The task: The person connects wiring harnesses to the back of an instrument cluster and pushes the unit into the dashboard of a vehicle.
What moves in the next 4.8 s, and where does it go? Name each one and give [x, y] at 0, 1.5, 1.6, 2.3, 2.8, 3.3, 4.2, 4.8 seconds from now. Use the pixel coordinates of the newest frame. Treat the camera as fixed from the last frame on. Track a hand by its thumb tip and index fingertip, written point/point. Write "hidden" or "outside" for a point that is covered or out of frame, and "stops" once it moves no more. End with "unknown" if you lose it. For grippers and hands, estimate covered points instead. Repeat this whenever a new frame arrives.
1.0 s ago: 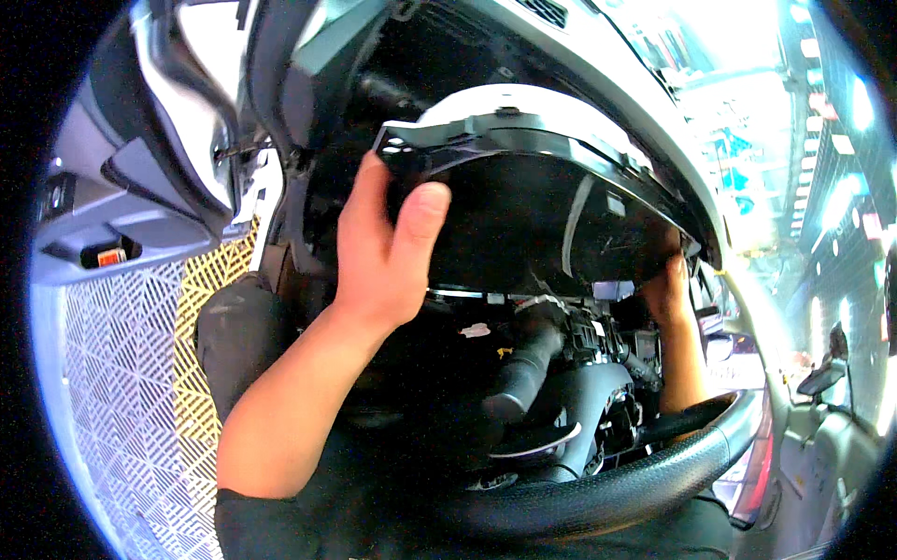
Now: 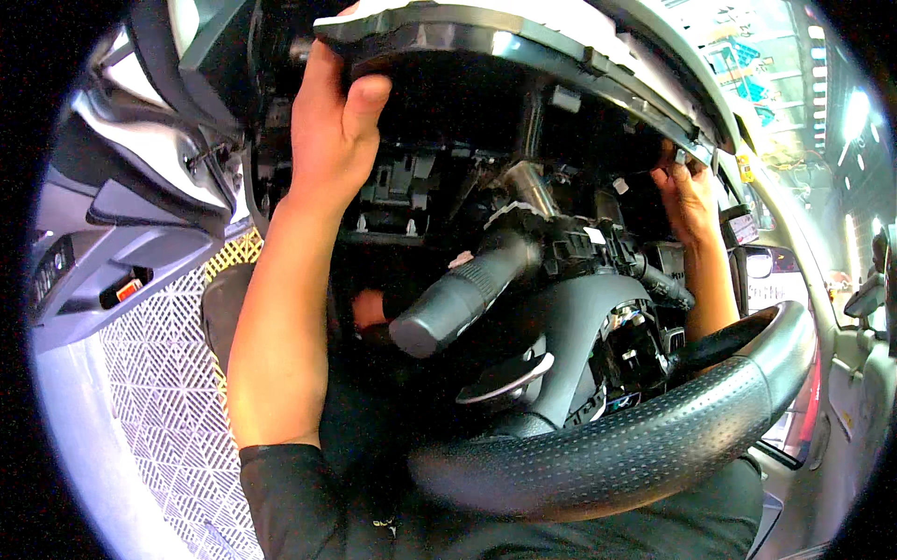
black instrument cluster with white backing: [530, 87] [601, 117] [614, 116] [622, 106] [618, 105] [577, 138] [555, 124] [513, 55]
left hand: [375, 85]/[340, 28] [527, 98]/[427, 35] [531, 104]/[426, 38] [515, 131]/[496, 134] [509, 119]/[499, 129] [490, 160]/[453, 135] [349, 96]/[402, 74] [247, 114]/[302, 98]
right hand: [667, 155]/[673, 139] [708, 199]/[709, 182] [709, 200]/[711, 180] [726, 205]/[727, 183] [724, 211]/[733, 191] [709, 206]/[721, 182] [710, 198]/[729, 170] [698, 206]/[699, 159]

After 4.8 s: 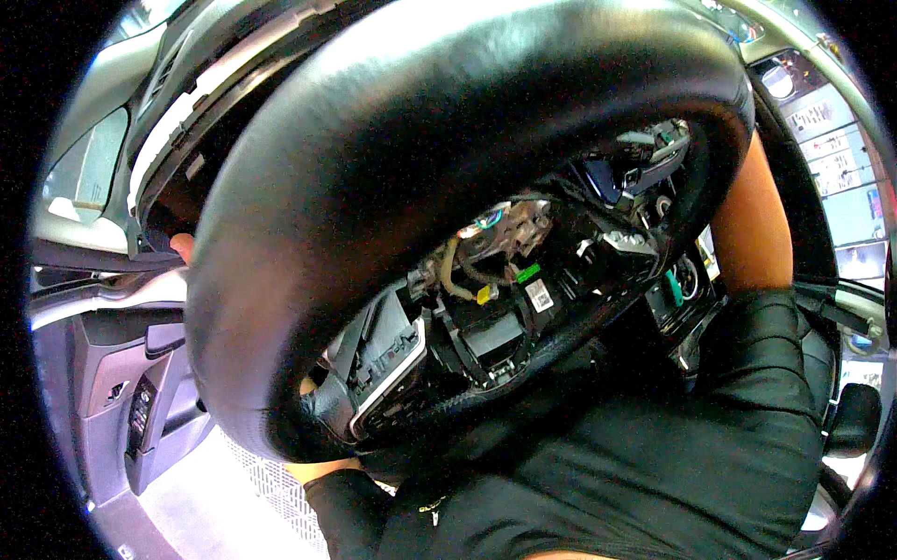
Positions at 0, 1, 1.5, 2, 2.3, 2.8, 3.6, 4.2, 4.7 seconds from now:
black instrument cluster with white backing: [259, 98] [335, 126] [315, 124] [324, 134] [317, 133] [308, 112] [353, 63] [376, 52] [375, 62]
left hand: [184, 249]/[220, 207] [178, 242]/[208, 199] [198, 239]/[213, 203] [223, 249]/[217, 238] [220, 241]/[213, 232] [191, 223]/[208, 201] [203, 129]/[234, 116] [210, 114]/[214, 108] [233, 115]/[218, 115]
right hand: [551, 37]/outside [623, 325]/[559, 58] [480, 40]/[498, 5] outside outside outside outside [535, 1]/outside [516, 8]/outside

